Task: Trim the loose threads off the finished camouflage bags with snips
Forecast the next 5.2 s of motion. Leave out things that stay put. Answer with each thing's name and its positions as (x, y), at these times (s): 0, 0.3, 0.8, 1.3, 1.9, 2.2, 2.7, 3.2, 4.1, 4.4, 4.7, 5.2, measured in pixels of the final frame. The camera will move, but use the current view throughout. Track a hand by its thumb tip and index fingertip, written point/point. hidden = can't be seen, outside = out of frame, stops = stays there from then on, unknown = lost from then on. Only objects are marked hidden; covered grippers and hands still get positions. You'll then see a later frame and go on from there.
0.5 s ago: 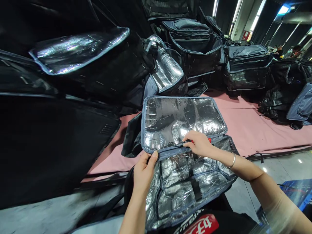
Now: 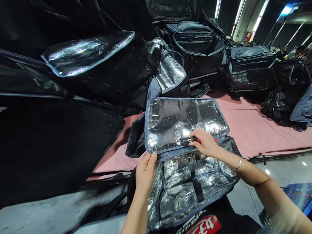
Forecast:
black thread snips with red handle: (197, 140) (213, 139) (201, 135) (203, 133) (214, 135) (205, 134) stops
right hand: (191, 143)/(190, 138) (211, 138)/(204, 139) (201, 137)/(200, 140) (199, 136)/(200, 132) (207, 136)/(204, 137) (203, 136)/(202, 134) (200, 137)/(197, 134) (200, 136)/(199, 133) (201, 135)/(199, 136) (200, 135)/(200, 135) (200, 134)/(200, 135) (201, 135)/(201, 131)

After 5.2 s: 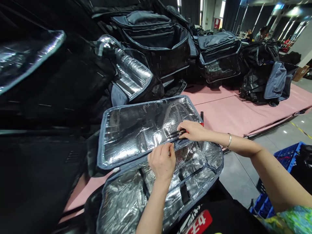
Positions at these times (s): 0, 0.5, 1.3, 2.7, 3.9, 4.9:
camouflage bag with foil and grey lining: (160, 160) (160, 160) (160, 162) (161, 162) (154, 164) (154, 163)
black thread snips with red handle: (181, 132) (186, 132) (176, 138) (183, 136) (185, 148) (184, 148)
left hand: (172, 146)/(172, 146) (170, 146)/(172, 146) (168, 162)/(168, 161) (166, 148)/(166, 148) (166, 159)/(167, 156) (167, 151)/(169, 159)
right hand: (180, 135)/(179, 132) (182, 135)/(181, 137) (173, 142)/(170, 137) (175, 138)/(174, 139) (175, 145)/(178, 149) (182, 151)/(183, 148)

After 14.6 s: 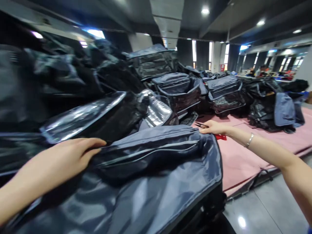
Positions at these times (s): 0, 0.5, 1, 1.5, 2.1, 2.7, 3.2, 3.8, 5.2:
camouflage bag with foil and grey lining: (141, 185) (166, 170) (168, 169) (169, 170) (170, 170) (170, 171) (171, 170) (170, 170) outside
black thread snips with red handle: (205, 127) (210, 129) (218, 125) (216, 122) (216, 122) (211, 127) (214, 123) (212, 120) (262, 201)
right hand: (199, 133)/(205, 134) (203, 134)/(206, 137) (209, 130)/(208, 129) (204, 132)/(208, 133) (204, 130)/(208, 131) (206, 139)/(204, 138) (206, 129)/(207, 130) (202, 132)/(203, 133) (263, 202)/outside

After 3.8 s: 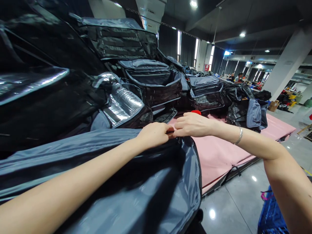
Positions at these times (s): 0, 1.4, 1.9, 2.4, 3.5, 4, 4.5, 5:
camouflage bag with foil and grey lining: (128, 185) outside outside (106, 178) (127, 182) (127, 182) (125, 186) (119, 188)
black thread snips with red handle: (189, 121) (233, 208) (230, 200) (205, 175) (176, 187) (177, 187) (176, 195) (163, 195)
right hand: (176, 134)/(178, 135) (233, 208)/outside (221, 191)/(218, 208) (198, 174)/(193, 174) (167, 182)/(165, 193) (167, 183)/(165, 192) (165, 198)/(166, 198) (158, 195)/(159, 196)

